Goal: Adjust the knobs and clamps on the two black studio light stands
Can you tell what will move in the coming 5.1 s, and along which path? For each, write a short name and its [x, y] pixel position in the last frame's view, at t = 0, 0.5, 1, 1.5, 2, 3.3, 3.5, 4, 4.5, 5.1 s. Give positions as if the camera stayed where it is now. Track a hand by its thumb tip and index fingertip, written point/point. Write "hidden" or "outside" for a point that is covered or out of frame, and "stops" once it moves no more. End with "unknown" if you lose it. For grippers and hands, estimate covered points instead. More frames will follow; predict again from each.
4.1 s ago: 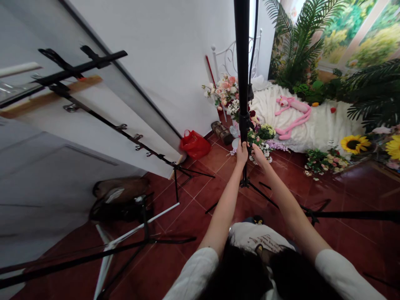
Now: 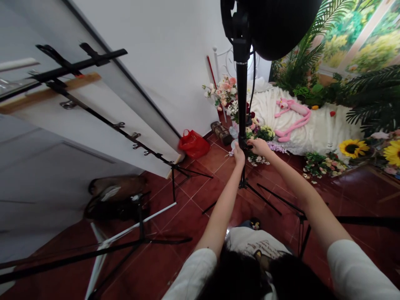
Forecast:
black light stand with round reflector lamp: [242, 117] [243, 117] [262, 146] [282, 176] stops
black light stand with red-striped strobe: [372, 221] [372, 221] [372, 221] [372, 221] outside outside outside outside outside outside
right hand: [253, 148]/[247, 144] [251, 150]/[249, 149] [266, 174]/[265, 167] [321, 202]/[320, 197] [398, 244]/[389, 235] outside outside outside outside outside

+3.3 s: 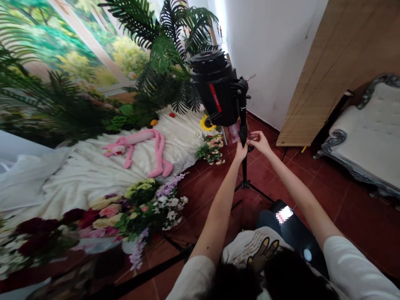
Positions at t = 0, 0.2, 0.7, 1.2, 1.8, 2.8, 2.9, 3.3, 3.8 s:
black light stand with red-striped strobe: [243, 125] [243, 123] [241, 120] [240, 110] [238, 96] [242, 102] stops
right hand: [249, 142]/[252, 135] [239, 145]/[242, 136] [234, 137]/[240, 133] [232, 128]/[239, 122] [230, 110]/[236, 105] [252, 156]/[248, 153] [252, 156]/[249, 156] [253, 155]/[249, 152] [249, 151]/[249, 145]

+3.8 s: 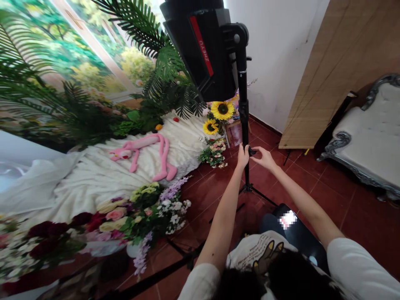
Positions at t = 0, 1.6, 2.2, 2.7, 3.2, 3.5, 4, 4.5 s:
black light stand with round reflector lamp: [147, 283] [147, 283] [147, 283] outside outside outside hidden outside
black light stand with red-striped strobe: [244, 109] [246, 117] [224, 195] stops
left hand: [247, 144]/[247, 144] [248, 190]/[249, 190] [139, 287]/[151, 280] outside outside outside outside outside
right hand: [251, 155]/[251, 149] [253, 146]/[256, 151] [203, 191]/[203, 192] [98, 278]/[109, 281] [84, 294]/[89, 295] [98, 286]/[95, 288] outside unknown

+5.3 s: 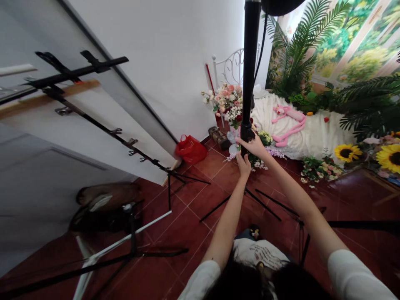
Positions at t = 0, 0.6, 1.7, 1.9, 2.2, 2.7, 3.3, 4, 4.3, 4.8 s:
black light stand with round reflector lamp: [246, 118] [245, 119] [245, 120] [246, 118] [246, 119] [245, 119] [246, 122] [282, 178] stops
black light stand with red-striped strobe: [372, 224] [372, 224] [372, 224] [372, 224] [372, 224] [372, 224] [372, 224] [372, 224] [372, 224] outside
left hand: [245, 154]/[243, 150] [245, 154]/[244, 151] [245, 154]/[244, 151] [245, 155]/[244, 152] [245, 155]/[245, 152] [246, 155]/[244, 152] [246, 155]/[243, 151] [323, 185]/[323, 182] outside outside
right hand: [238, 140]/[240, 135] [252, 155]/[248, 151] [250, 151]/[251, 149] [253, 151]/[252, 151] [253, 149]/[251, 150] [254, 146]/[254, 155] [271, 162]/[270, 166] [372, 219]/[372, 219] outside outside

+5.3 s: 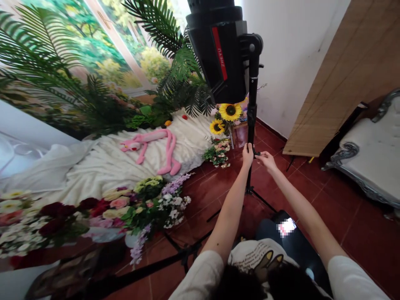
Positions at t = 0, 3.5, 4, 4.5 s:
black light stand with red-striped strobe: [252, 112] [252, 133] stops

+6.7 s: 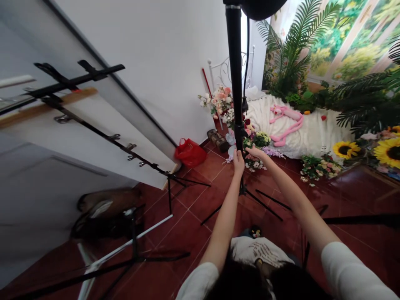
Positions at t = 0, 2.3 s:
right hand: [243, 148]/[246, 156] [237, 154]/[239, 143]

